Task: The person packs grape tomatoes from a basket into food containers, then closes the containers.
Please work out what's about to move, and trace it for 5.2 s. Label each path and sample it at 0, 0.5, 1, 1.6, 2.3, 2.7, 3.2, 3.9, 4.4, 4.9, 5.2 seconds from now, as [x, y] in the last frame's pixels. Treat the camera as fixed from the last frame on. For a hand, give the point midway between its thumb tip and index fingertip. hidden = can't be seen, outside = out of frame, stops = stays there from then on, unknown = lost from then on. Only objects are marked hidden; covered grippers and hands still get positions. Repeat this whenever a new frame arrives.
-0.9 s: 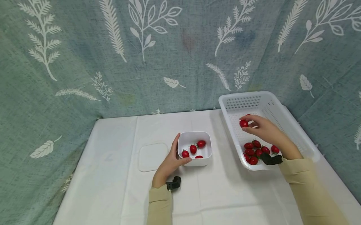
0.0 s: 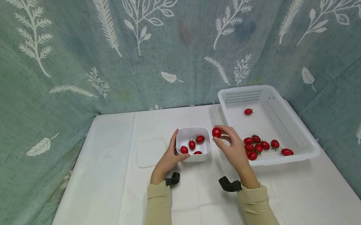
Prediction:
red grape tomato: [217, 133] [204, 142] [203, 143] [199, 147] stops
right hand: [207, 132] [195, 141] [195, 143] [193, 147] [198, 145] [198, 142] [206, 131] [230, 114] [236, 110] [235, 112] [236, 113]

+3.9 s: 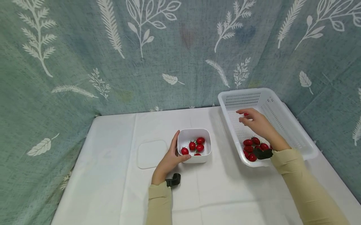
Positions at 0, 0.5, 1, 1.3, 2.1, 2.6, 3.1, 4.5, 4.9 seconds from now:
red grape tomato: [246, 114] [246, 114] [246, 114] [247, 115] [243, 122] [246, 121] [243, 118] [229, 132] [221, 139]
right hand: [231, 116] [236, 112] [235, 114] [235, 115] [234, 125] [236, 124] [231, 120] [219, 133] [211, 140]

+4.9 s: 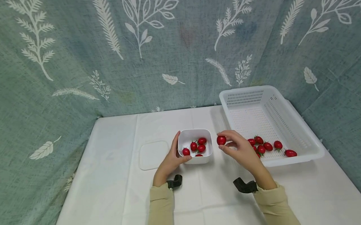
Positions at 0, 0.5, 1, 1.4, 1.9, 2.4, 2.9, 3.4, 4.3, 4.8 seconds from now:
red grape tomato: [221, 140] [208, 144] [205, 148] [203, 147] [201, 143] [203, 148] [205, 152] stops
right hand: [211, 141] [199, 145] [195, 148] [193, 147] [191, 142] [194, 141] [195, 141] [198, 141] [229, 136] [243, 137]

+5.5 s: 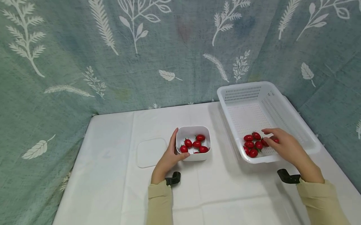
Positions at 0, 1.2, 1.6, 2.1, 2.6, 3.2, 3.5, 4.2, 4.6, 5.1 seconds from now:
red grape tomato: [274, 139] [273, 141] [274, 141] [275, 128] [271, 123] [234, 125] [218, 128] [206, 136] [204, 141] [205, 141]
right hand: [255, 135] [261, 143] [263, 145] [265, 129] [262, 123] [226, 125] [211, 128] [199, 136] stops

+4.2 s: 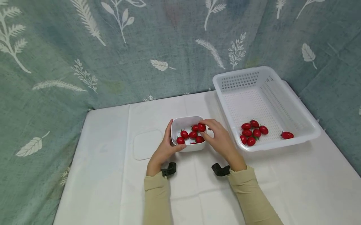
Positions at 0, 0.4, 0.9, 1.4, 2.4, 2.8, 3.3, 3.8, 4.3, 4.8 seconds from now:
red grape tomato: [263, 130] [263, 130] [263, 130] [263, 130] [263, 130] [263, 130] [263, 131] [267, 129] [270, 125] [262, 122]
right hand: [193, 127] [194, 127] [194, 128] [203, 132] [255, 125] [256, 127] [253, 134] [255, 133] [259, 126] [251, 123]

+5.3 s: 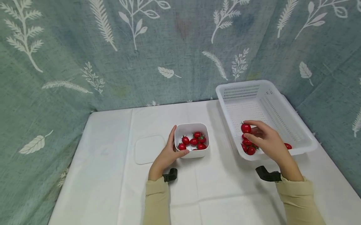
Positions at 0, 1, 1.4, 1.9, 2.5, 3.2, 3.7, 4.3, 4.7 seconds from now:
red grape tomato: [246, 128] [208, 126] [201, 134] [197, 137] [194, 141] stops
right hand: [237, 129] [201, 127] [193, 134] [189, 138] [187, 141] [190, 137] [204, 135] [239, 131] [253, 131]

